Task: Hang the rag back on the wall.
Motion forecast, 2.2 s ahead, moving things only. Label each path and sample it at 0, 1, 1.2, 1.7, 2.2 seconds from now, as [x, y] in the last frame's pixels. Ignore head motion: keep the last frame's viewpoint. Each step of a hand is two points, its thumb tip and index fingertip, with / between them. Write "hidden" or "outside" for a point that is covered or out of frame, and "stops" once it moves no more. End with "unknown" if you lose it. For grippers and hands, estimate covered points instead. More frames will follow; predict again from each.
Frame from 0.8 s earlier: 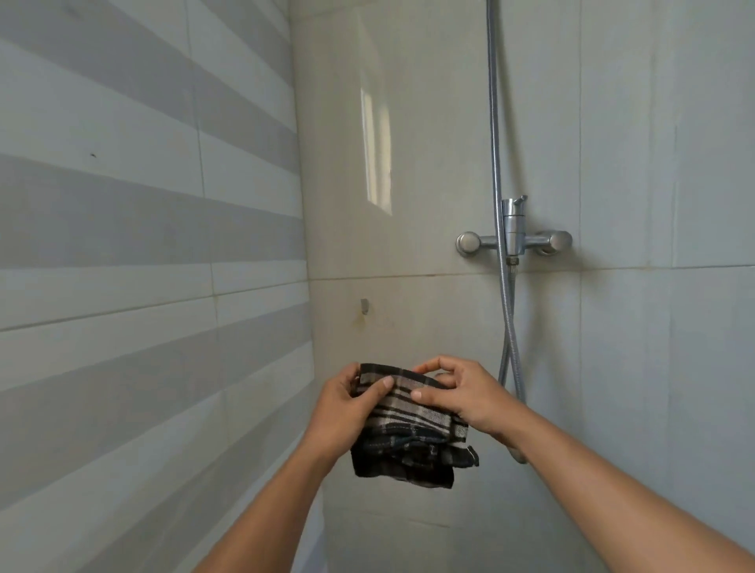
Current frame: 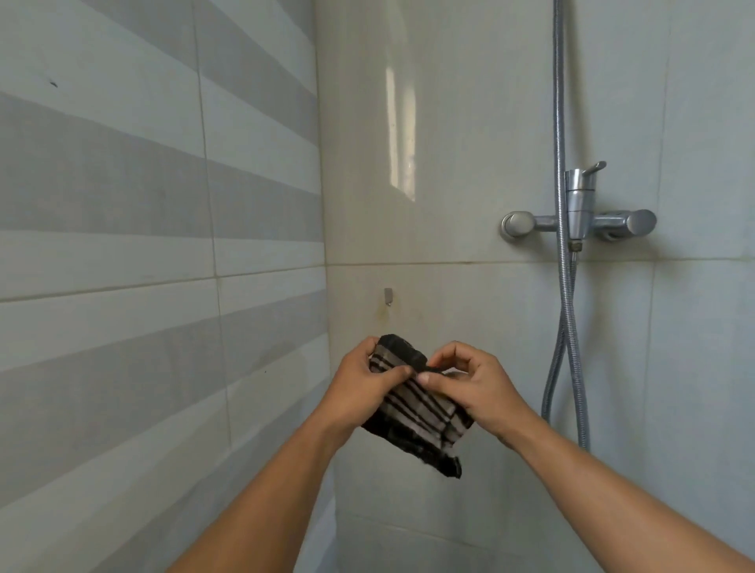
dark plaid rag: [413, 408] [386, 332] [392, 335] [386, 359] [389, 339]
left hand: [411, 368]/[402, 356] [376, 309]/[388, 297] [376, 308]/[385, 290] [391, 319]/[390, 303] [380, 344]/[382, 324]
right hand: [422, 376]/[429, 372] [394, 295]/[396, 291] [393, 294]/[395, 293] [399, 318]/[392, 319] [403, 347]/[402, 331]

